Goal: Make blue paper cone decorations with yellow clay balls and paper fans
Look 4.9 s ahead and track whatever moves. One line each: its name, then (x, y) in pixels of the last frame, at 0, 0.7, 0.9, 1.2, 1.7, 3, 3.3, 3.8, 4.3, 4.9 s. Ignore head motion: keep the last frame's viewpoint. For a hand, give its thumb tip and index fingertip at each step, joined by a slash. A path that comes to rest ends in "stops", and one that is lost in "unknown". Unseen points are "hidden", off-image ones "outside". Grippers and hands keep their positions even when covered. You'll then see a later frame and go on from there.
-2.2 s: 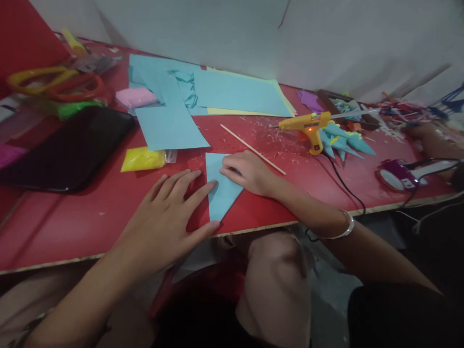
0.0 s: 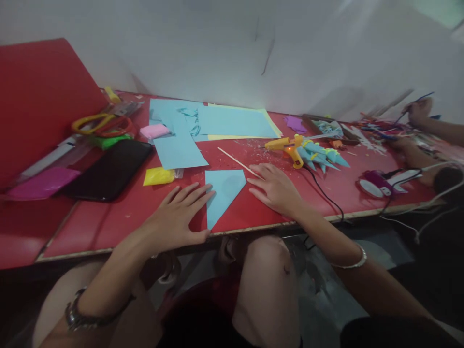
folded blue paper triangle: (221, 191) (222, 214) (220, 226) (225, 211) (229, 213) (229, 210) (230, 206) (229, 201) stops
left hand: (206, 228)/(215, 193) (225, 236)/(229, 201) (218, 240)/(226, 207) (204, 220)/(216, 216) (209, 224)/(220, 221) (210, 227)/(218, 222) (215, 222)/(215, 220) (213, 213)/(197, 223) (200, 216)/(230, 213) (170, 229)/(206, 228)
right hand: (249, 190)/(245, 183) (226, 232)/(223, 209) (234, 255)/(222, 220) (239, 229)/(239, 232) (238, 223)/(229, 212) (239, 223)/(230, 220) (238, 220)/(232, 220) (232, 210)/(237, 209) (233, 209)/(240, 211) (235, 209)/(231, 199)

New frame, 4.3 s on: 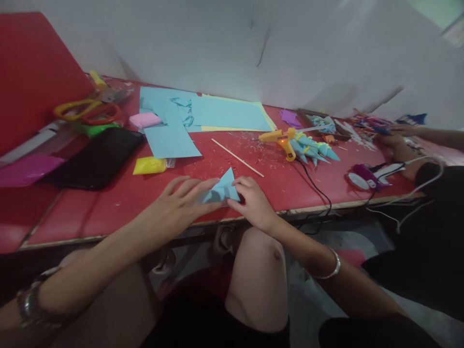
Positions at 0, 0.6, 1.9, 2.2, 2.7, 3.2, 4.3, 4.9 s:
folded blue paper triangle: (223, 189) (221, 191) (220, 193) (215, 196) (232, 193) (236, 190) (230, 194) (231, 195)
left hand: (192, 205)/(222, 202) (161, 218)/(198, 217) (171, 218)/(187, 215) (184, 193)/(189, 181) (215, 188)/(222, 177) (221, 192)/(219, 181) stops
right hand: (225, 199)/(232, 201) (226, 199)/(223, 189) (230, 205)/(220, 176) (222, 208)/(211, 185) (236, 178)/(224, 187) (234, 170)/(229, 168) (239, 186)/(236, 172) (243, 192)/(245, 170)

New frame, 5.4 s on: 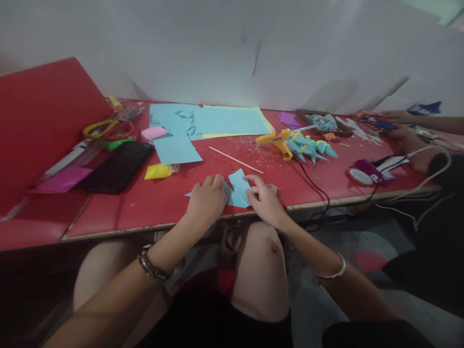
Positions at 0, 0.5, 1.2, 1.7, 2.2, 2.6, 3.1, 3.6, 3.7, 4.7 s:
folded blue paper triangle: (231, 193) (229, 190) (226, 192) (227, 193) (226, 192) (221, 197) (220, 193) (220, 194) (221, 193) (216, 205)
small blue paper strip: (241, 186) (242, 187) (247, 187) (254, 187) (258, 177) (230, 165) (165, 128) (161, 117) stops
left hand: (222, 192)/(221, 185) (234, 192)/(222, 182) (240, 192)/(224, 177) (245, 196)/(224, 176) (242, 192)/(230, 179) (230, 173)/(219, 182) (168, 125)/(167, 125) (161, 118)/(160, 119) (169, 129)/(168, 129) (199, 220)/(214, 214)
right hand: (249, 192)/(242, 181) (245, 190)/(242, 184) (252, 187)/(248, 188) (258, 189)/(253, 190) (263, 178)/(260, 179) (240, 179)/(238, 166) (226, 207)/(226, 182) (229, 202)/(227, 182) (230, 202)/(227, 181) (232, 213)/(222, 209)

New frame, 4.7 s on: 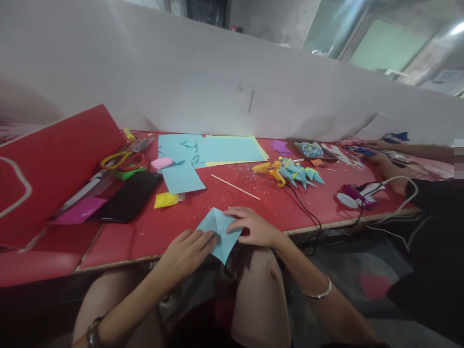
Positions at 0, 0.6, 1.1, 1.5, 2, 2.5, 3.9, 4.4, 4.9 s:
folded blue paper triangle: (220, 232) (216, 223) (215, 223) (216, 222) (217, 223) (214, 224) (215, 225) (216, 222) (212, 202)
left hand: (204, 247)/(218, 240) (207, 230)/(201, 236) (203, 225)/(195, 236) (202, 225)/(195, 232) (198, 231)/(210, 222) (192, 236)/(207, 220) (189, 238)/(206, 219) (190, 235)/(204, 218) (197, 215)/(198, 213)
right hand: (234, 239)/(225, 236) (231, 225)/(232, 233) (229, 222)/(234, 228) (229, 219)/(234, 226) (229, 220)/(232, 224) (230, 219)/(231, 215) (256, 235)/(243, 228) (234, 232)/(234, 210) (229, 211)/(225, 211)

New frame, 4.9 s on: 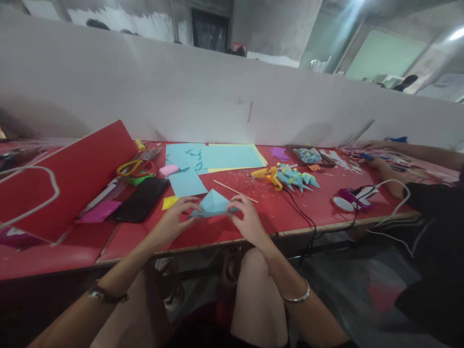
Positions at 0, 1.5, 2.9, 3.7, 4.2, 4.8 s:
folded blue paper triangle: (214, 204) (195, 169) (198, 174) (202, 176) (199, 181) (203, 189)
left hand: (201, 215)/(202, 213) (191, 173)/(185, 168) (198, 183)/(197, 197) (202, 186)/(203, 189) (199, 193)/(199, 195) (202, 203)/(200, 205)
right hand: (229, 212)/(225, 212) (205, 171)/(210, 167) (207, 183)/(211, 178) (207, 185)/(204, 181) (202, 192)/(198, 189) (198, 198)/(196, 197)

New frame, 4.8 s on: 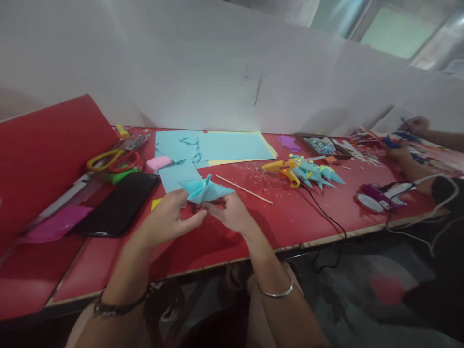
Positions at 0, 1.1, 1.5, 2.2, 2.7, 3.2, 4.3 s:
folded blue paper triangle: (205, 190) (195, 193) (204, 209) (209, 206) (209, 201) (207, 202) (202, 198)
left hand: (204, 211)/(202, 211) (206, 193)/(198, 217) (212, 211)/(189, 235) (204, 191)/(195, 212) (204, 193)/(197, 211) (206, 194)/(193, 219) (197, 188)/(191, 220)
right hand: (199, 203)/(195, 202) (210, 194)/(212, 191) (203, 209)/(209, 209) (212, 194)/(214, 208) (210, 191)/(212, 205) (205, 196)/(215, 209) (203, 208)/(194, 193)

